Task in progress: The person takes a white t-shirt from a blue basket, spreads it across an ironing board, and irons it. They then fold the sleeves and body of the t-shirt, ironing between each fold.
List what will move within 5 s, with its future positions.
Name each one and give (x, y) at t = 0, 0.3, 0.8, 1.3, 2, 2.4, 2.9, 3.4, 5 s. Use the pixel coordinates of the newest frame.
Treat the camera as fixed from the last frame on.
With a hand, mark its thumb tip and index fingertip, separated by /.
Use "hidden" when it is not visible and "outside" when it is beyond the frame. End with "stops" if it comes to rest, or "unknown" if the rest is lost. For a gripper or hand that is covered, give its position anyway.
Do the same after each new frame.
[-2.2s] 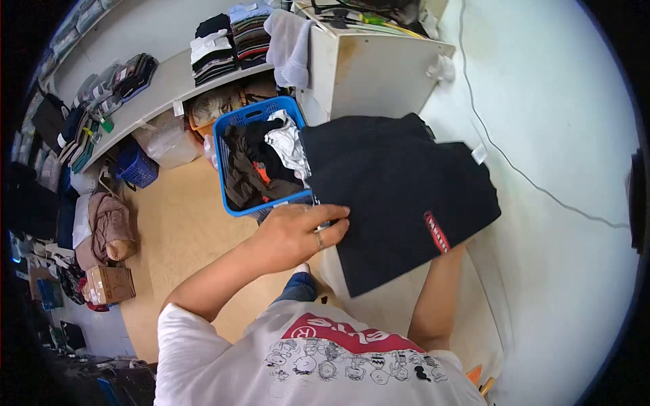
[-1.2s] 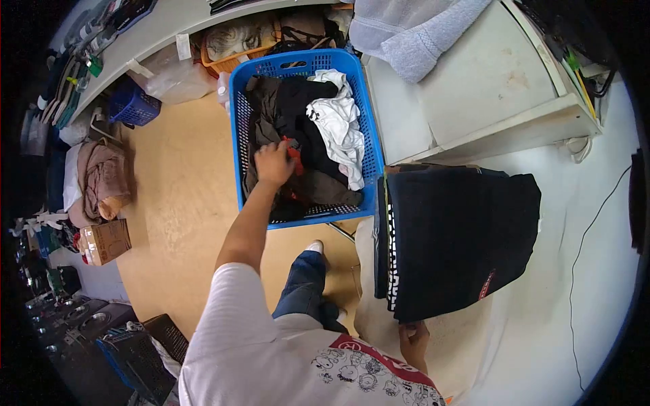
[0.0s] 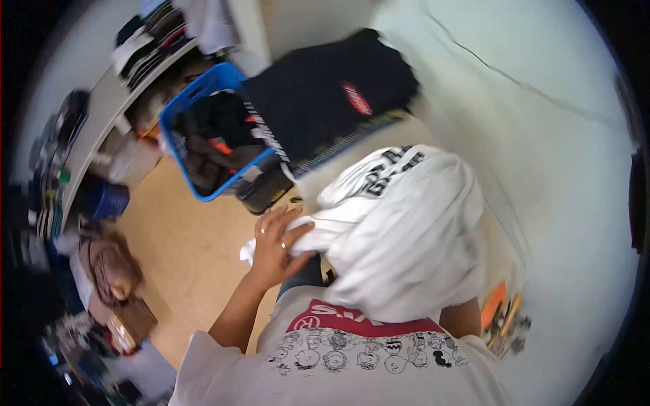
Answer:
white t-shirt with black lettering: (401, 225) (424, 238) (440, 248) (447, 284) (244, 227) (154, 219) (253, 322) (250, 307) (466, 364)
left hand: (312, 252)/(308, 222) (361, 225)/(367, 213) (443, 282)/(441, 276) (423, 362)/(434, 356) (42, 301)/(40, 290) unknown
right hand: (445, 216)/(442, 200) (503, 301)/(502, 295) (472, 296)/(476, 289) (446, 366)/(448, 357) (557, 325)/(556, 302) unknown

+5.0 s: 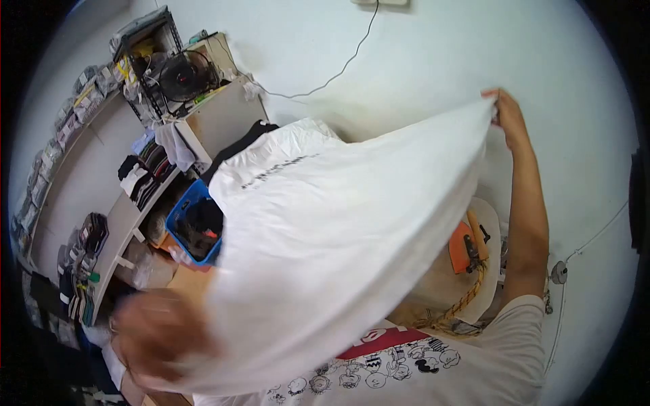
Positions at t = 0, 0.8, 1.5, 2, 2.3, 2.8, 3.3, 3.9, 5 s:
white t-shirt with black lettering: (340, 239) (375, 227) (369, 231) (372, 232) (375, 187) (377, 159) (364, 220) (368, 226) (362, 221)
left hand: (166, 368)/(180, 356) (263, 239)/(262, 238) (262, 223)/(262, 222) (260, 235)/(266, 234) (272, 126)/(280, 126) (269, 123)/(262, 122) (270, 211)/(265, 207) (368, 242)/(373, 220) (363, 224)/(361, 222)
right hand: (497, 92)/(484, 93) (476, 228)/(482, 212) (441, 305)/(452, 308) (436, 307)/(443, 306) (502, 180)/(504, 179) (493, 185)/(492, 185) (445, 273)/(445, 267) (418, 266)/(432, 248) (473, 227)/(480, 228)

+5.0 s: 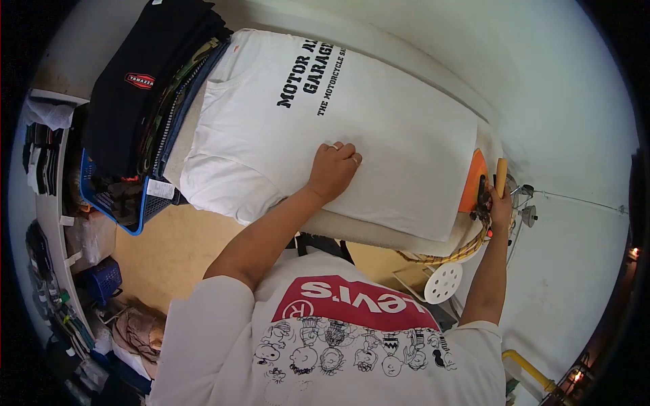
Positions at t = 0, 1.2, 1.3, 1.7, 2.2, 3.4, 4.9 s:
white t-shirt with black lettering: (340, 132) (329, 135) (330, 135) (318, 145) (319, 144) (344, 141) (344, 141)
orange steam iron: (481, 185) (277, 128) (247, 116) (207, 125) (254, 108) (436, 204) (414, 189)
left hand: (355, 161)/(354, 159) (202, 91)/(196, 91) (200, 94)/(195, 95) (188, 175)/(187, 177) (181, 173)/(181, 178) (225, 147)/(222, 138) (212, 135)/(207, 126)
right hand: (491, 182)/(494, 181) (273, 115)/(293, 103) (239, 103)/(261, 90) (194, 119)/(213, 103) (243, 103)/(260, 88) (451, 194)/(452, 201) (423, 187)/(430, 182)

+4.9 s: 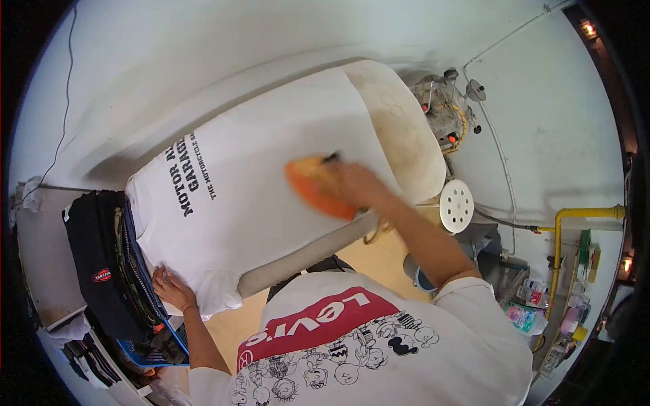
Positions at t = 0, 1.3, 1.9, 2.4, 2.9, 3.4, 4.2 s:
white t-shirt with black lettering: (259, 188) (257, 199) (268, 226) (241, 214) (209, 228) (183, 254) (221, 225)
orange steam iron: (323, 186) (415, 143) (415, 143) (411, 141) (249, 209) (152, 250) (251, 249)
left hand: (168, 270)/(162, 265) (172, 309)/(178, 310) (218, 344)/(222, 344) (152, 267)/(144, 265) (138, 251)/(137, 250) (170, 300)/(168, 301) (173, 311)/(172, 313)
right hand: (321, 183)/(331, 169) (407, 198)/(415, 190) (427, 232)/(431, 224) (418, 130)/(421, 128) (239, 200)/(247, 189) (134, 251)/(142, 233) (246, 258)/(255, 237)

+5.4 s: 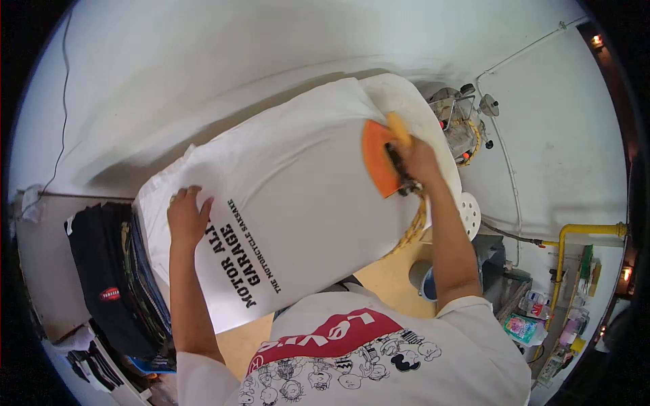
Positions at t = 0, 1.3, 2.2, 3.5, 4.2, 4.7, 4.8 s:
white t-shirt with black lettering: (289, 203) (279, 191) (259, 207) (264, 214) (275, 209) (278, 221) (279, 219)
orange steam iron: (386, 155) (292, 184) (307, 151) (338, 112) (433, 134) stops
left hand: (211, 196)/(201, 185) (197, 150)/(195, 143) (146, 212)/(136, 209) (178, 330)/(180, 330) (195, 339)/(198, 327) (210, 338)/(216, 346) (212, 340)/(219, 348)
right hand: (388, 141)/(399, 143) (301, 197)/(298, 180) (303, 136)/(315, 128) (334, 93)/(348, 94) (433, 184)/(441, 173) (421, 207)/(432, 207) (421, 208)/(431, 209)

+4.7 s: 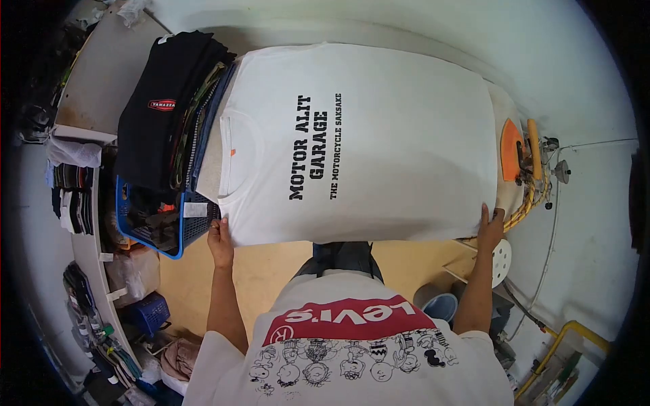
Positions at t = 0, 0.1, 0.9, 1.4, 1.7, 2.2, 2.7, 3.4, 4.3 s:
white t-shirt with black lettering: (361, 147) (361, 147) (354, 166) (354, 166) (331, 155) (324, 155) (317, 151) (324, 141) (382, 163)
orange steam iron: (518, 151) (518, 151) (518, 151) (506, 136) (339, 78) (256, 75) (280, 64) (401, 91) (517, 181)
left hand: (223, 216)/(223, 227) (224, 218)/(224, 231) (293, 136)/(284, 113) (242, 137)/(232, 131) (228, 152)/(221, 154) (221, 163)/(213, 163) (216, 168)/(209, 168) (251, 219)/(245, 206) (286, 286)/(281, 279)
right hand: (487, 203)/(494, 210) (485, 206)/(491, 214) (541, 169)/(547, 167) (512, 117)/(512, 119) (337, 57)/(344, 49) (239, 63)/(256, 56) (265, 49)/(285, 44) (406, 64)/(418, 72) (480, 234)/(483, 233)

